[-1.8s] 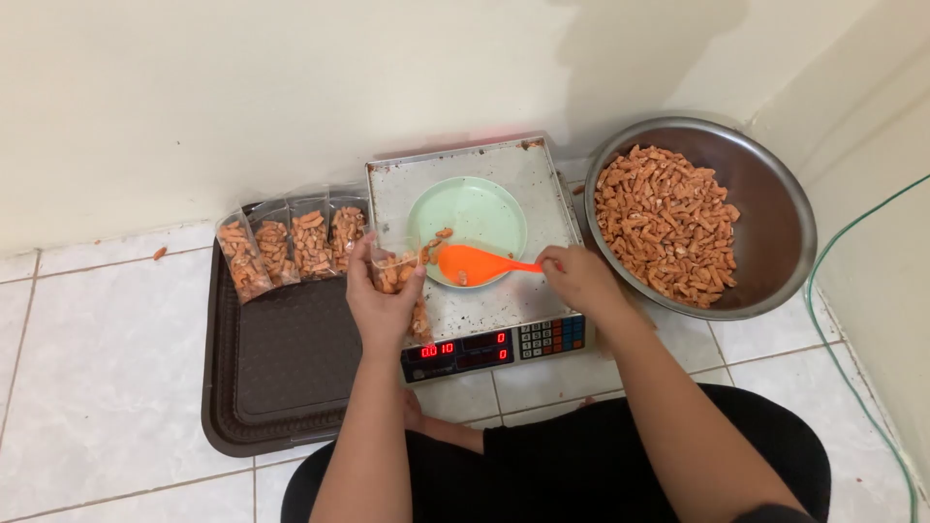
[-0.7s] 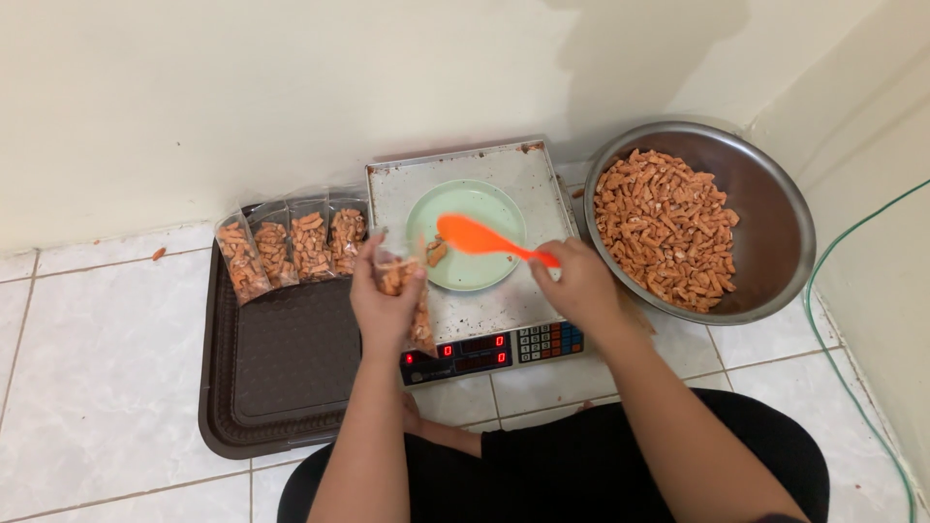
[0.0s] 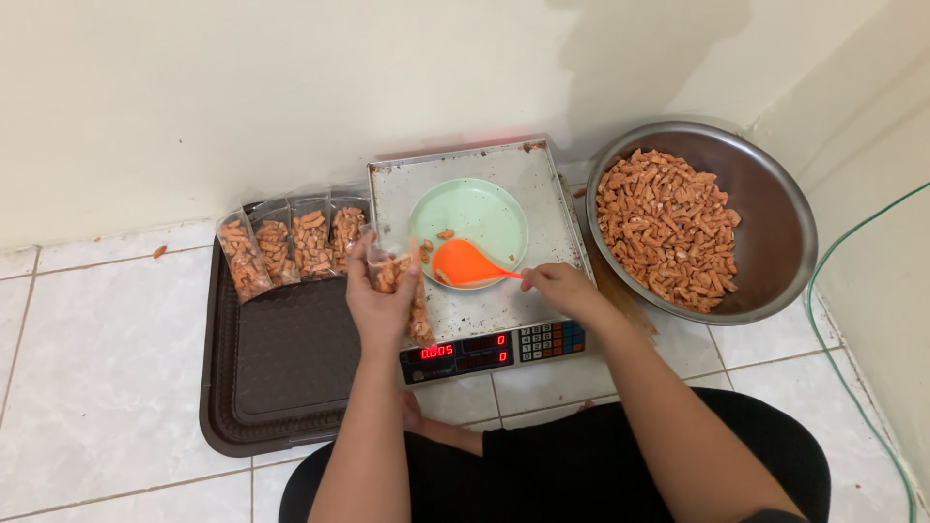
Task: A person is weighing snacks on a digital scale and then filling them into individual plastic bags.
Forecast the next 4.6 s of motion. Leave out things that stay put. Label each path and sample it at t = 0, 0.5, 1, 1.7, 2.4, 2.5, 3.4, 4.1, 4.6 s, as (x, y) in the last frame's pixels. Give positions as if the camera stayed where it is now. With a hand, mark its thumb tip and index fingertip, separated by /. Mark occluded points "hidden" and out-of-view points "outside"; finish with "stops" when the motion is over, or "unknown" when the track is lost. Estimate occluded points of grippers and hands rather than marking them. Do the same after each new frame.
orange plastic spoon: (472, 266) (484, 219) (463, 222) (464, 237) (464, 257) (467, 250) (505, 187) (688, 264) (688, 264)
clear plastic bag of snacks: (405, 291) (414, 298) (418, 294) (393, 285) (395, 286) (396, 286) (421, 291) (457, 293) (513, 301)
left hand: (416, 264)/(367, 232) (438, 275)/(394, 245) (450, 281)/(403, 239) (401, 263)/(341, 242) (405, 266)/(342, 243) (409, 265)/(348, 242) (446, 285)/(403, 240) (476, 289)/(433, 238) (492, 288)/(483, 260)
right hand: (531, 272)/(525, 284) (555, 243)/(543, 259) (536, 257)/(532, 249) (512, 266)/(511, 261) (520, 264)/(517, 275) (526, 261)/(523, 270) (580, 240)/(576, 227) (547, 285)/(537, 245) (535, 264)/(518, 251)

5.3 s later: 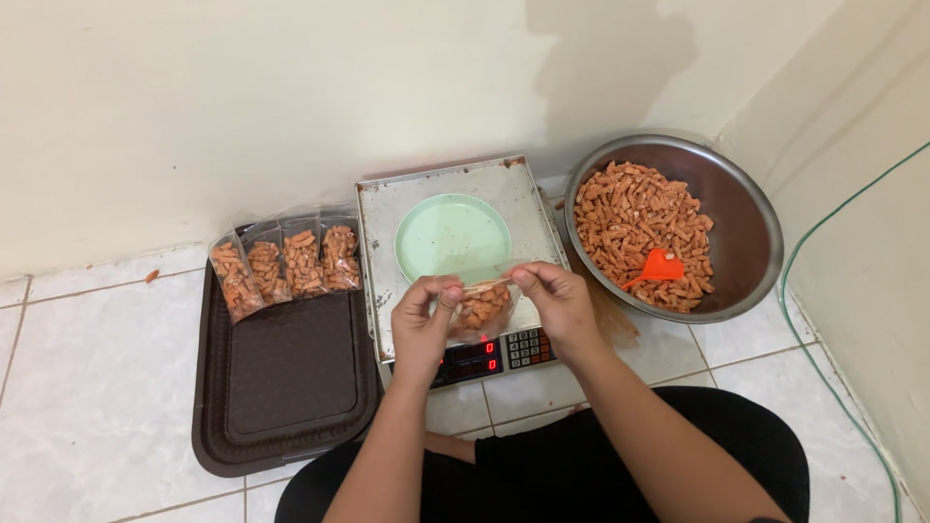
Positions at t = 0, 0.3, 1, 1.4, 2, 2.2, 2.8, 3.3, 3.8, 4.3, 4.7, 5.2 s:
clear plastic bag of snacks: (481, 308) (485, 344) (518, 366) (463, 249) (464, 256) (464, 256) (464, 256) (442, 253) (277, 295) (337, 267) (354, 285) (348, 274)
left hand: (461, 289)/(463, 285) (482, 299)/(480, 290) (488, 345)/(493, 341) (464, 294)/(469, 297) (334, 271)/(313, 263) (317, 278)/(295, 265) (420, 336)/(439, 270) (433, 280)/(438, 270) (209, 283)/(223, 277) (301, 243)/(304, 235) (323, 249)/(300, 242) (299, 221)/(268, 219)
right hand: (515, 270)/(505, 272) (492, 298)/(491, 282) (508, 341)/(507, 336) (493, 291)/(482, 289) (630, 222)/(636, 205) (684, 219)/(689, 201) (692, 224)/(699, 200) (677, 222)/(684, 200) (651, 224)/(652, 201) (647, 223)/(650, 200) (641, 219)/(638, 197) (742, 203)/(755, 179)

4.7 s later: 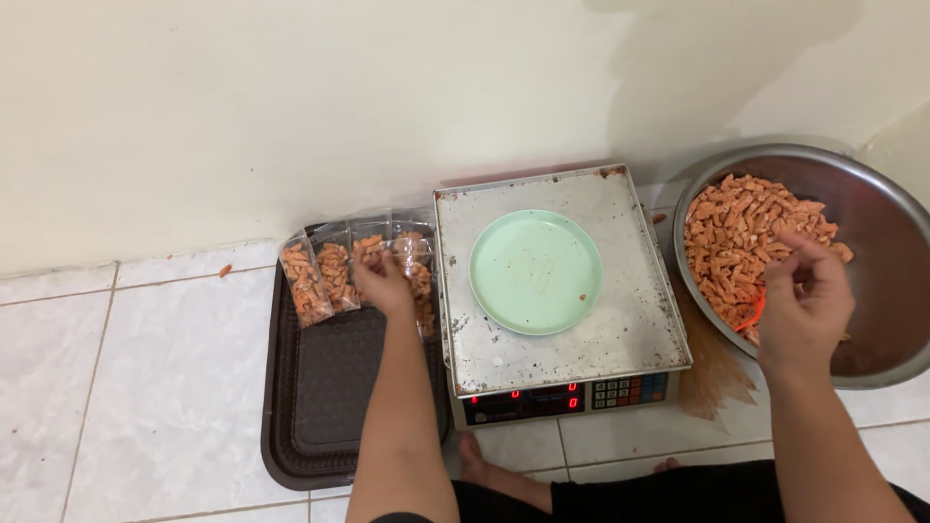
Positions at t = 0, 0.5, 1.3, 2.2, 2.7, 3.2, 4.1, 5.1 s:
orange plastic spoon: (757, 308) (757, 308) (776, 284) (845, 217) (800, 269) (764, 280) (710, 236) (586, 249)
left hand: (386, 255)/(363, 247) (366, 232)/(334, 229) (475, 300)/(441, 279) (456, 298)/(427, 280) (465, 296)/(432, 277) (478, 299)/(446, 276) (454, 287)/(405, 275) (475, 291)/(429, 270)
right hand: (779, 265)/(780, 239) outside (728, 301)/(731, 308) (880, 246)/(869, 231) (821, 283)/(837, 301) (781, 292)/(775, 281) (747, 272)/(745, 252) (615, 289)/(612, 267)

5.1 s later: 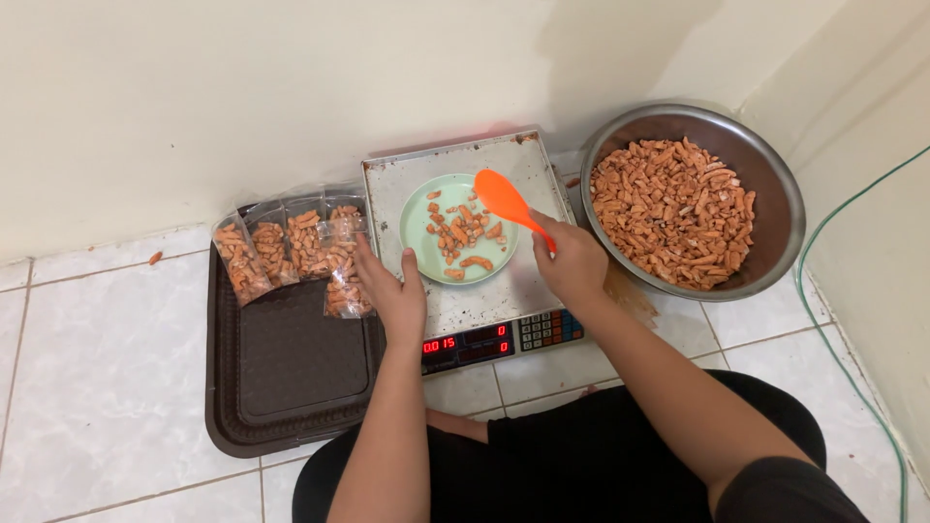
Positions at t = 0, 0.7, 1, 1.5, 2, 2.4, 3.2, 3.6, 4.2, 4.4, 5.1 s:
orange plastic spoon: (509, 202) (489, 225) (473, 235) (674, 158) (648, 221) (691, 182) (503, 230) (510, 220) (512, 213) stops
left hand: (407, 249)/(359, 232) (404, 249)/(355, 232) (404, 250)/(359, 234) (406, 254)/(355, 235) (404, 256)/(358, 236) (398, 252)/(353, 235) (375, 248)/(338, 236) stops
right hand: (537, 236)/(532, 216) (525, 252)/(521, 243) (513, 258)/(507, 250) (695, 193)/(702, 178) (664, 233)/(655, 235) (699, 207)/(703, 197) (534, 251)/(524, 234) (542, 245)/(533, 227) (548, 240)/(539, 223) (548, 240)/(539, 225) (553, 232)/(541, 212)

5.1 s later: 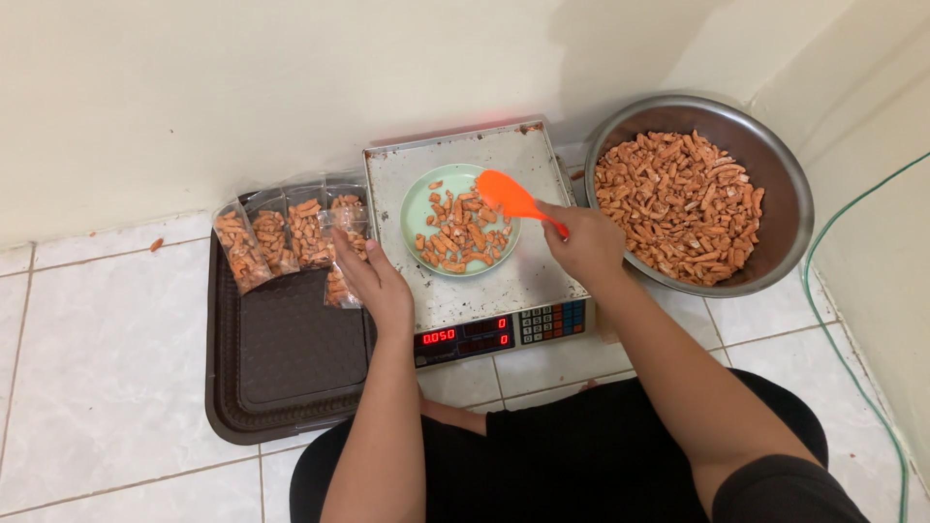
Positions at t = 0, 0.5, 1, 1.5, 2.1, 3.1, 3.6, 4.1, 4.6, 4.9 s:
orange plastic spoon: (513, 199) (497, 199) (517, 216) (656, 149) (658, 210) (474, 207) (478, 198) (465, 205) (493, 197) (506, 186)
right hand: (553, 226)/(541, 205) (523, 231)/(520, 209) (557, 234)/(548, 220) (677, 182)/(681, 169) (679, 229)/(673, 228) (499, 249)/(492, 220) (508, 243)/(502, 214) (500, 250)/(490, 220) (534, 238)/(519, 208) (548, 226)/(531, 196)

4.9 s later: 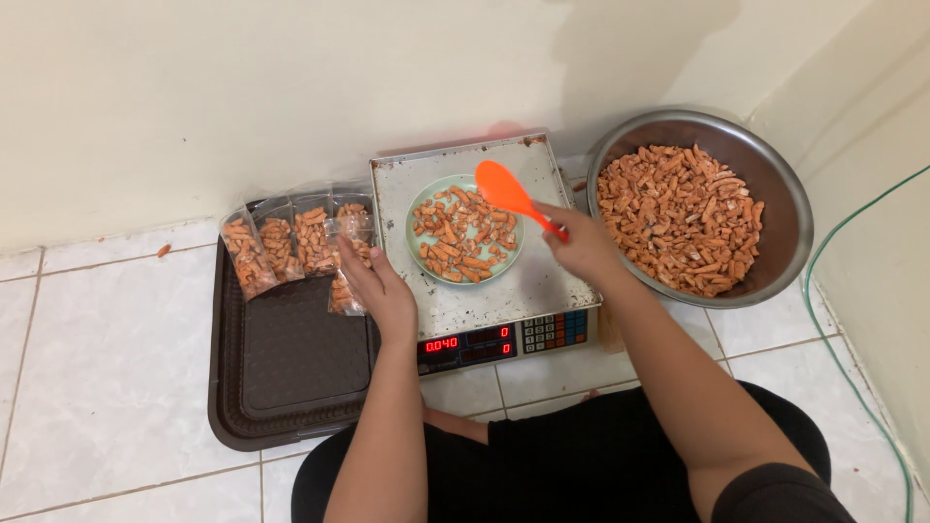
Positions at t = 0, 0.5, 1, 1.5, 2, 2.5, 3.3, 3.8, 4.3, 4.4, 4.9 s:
orange plastic spoon: (510, 195) (473, 215) (503, 180) (744, 201) (706, 238) (673, 212) (514, 220) (554, 188) (521, 213) (504, 232) (495, 246)
right hand: (551, 234)/(535, 204) (511, 253)/(499, 229) (549, 224)/(535, 201) (774, 241)/(776, 224) (728, 260)/(735, 256) (699, 235)/(691, 244) (555, 250)/(541, 230) (585, 227)/(582, 203) (564, 246)/(555, 225) (553, 255)/(538, 234) (539, 265)/(526, 252)

